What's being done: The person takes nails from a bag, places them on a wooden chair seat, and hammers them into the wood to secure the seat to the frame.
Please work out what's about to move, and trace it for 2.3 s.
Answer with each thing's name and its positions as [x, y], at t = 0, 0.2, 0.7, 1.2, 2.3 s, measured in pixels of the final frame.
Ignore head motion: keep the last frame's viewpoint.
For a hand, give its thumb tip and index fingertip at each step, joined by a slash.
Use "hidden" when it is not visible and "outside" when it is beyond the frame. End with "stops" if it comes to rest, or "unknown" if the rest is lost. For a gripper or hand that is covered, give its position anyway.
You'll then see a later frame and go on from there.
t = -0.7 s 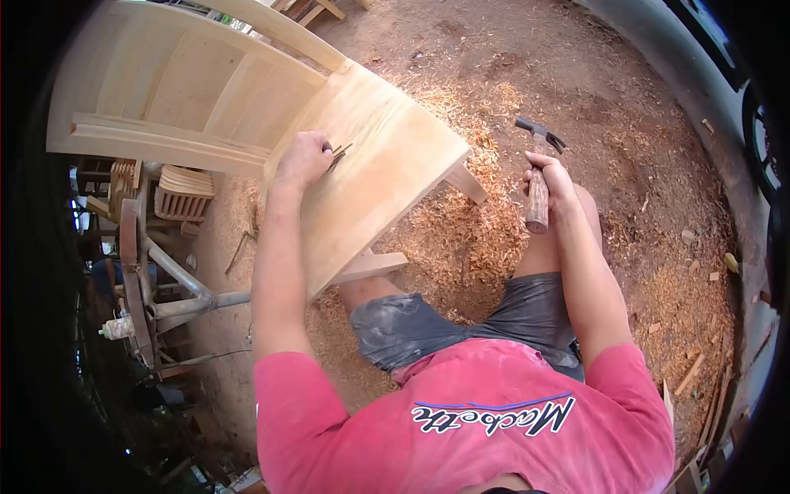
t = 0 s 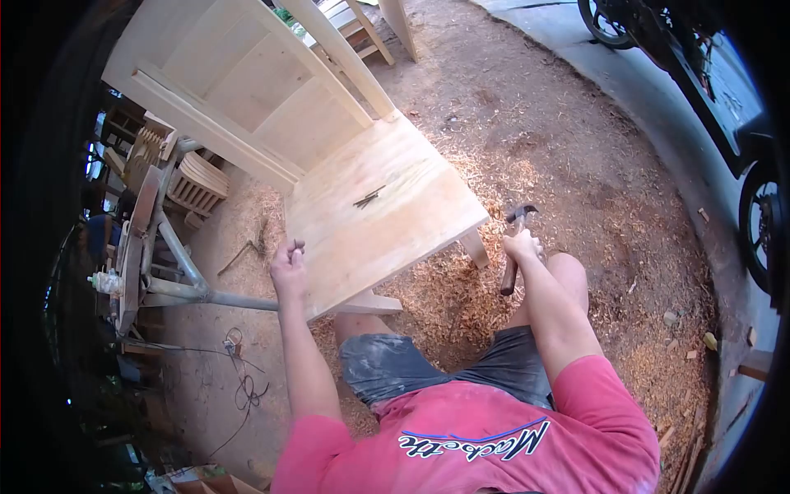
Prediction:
light wooden chair: [346, 173] [328, 179] [355, 174] [329, 168] [350, 163]
single metal nail: [296, 249] [295, 305] [292, 291] [256, 261] hidden
left hand: [297, 252]/[300, 244] [290, 299]/[291, 296] [289, 290]/[285, 288] [259, 261]/[261, 255] [302, 160]/[300, 162]
right hand: [503, 232]/[515, 234] [483, 201]/[478, 199] [485, 197]/[480, 191] [463, 180]/[457, 174] [465, 206]/[461, 201]

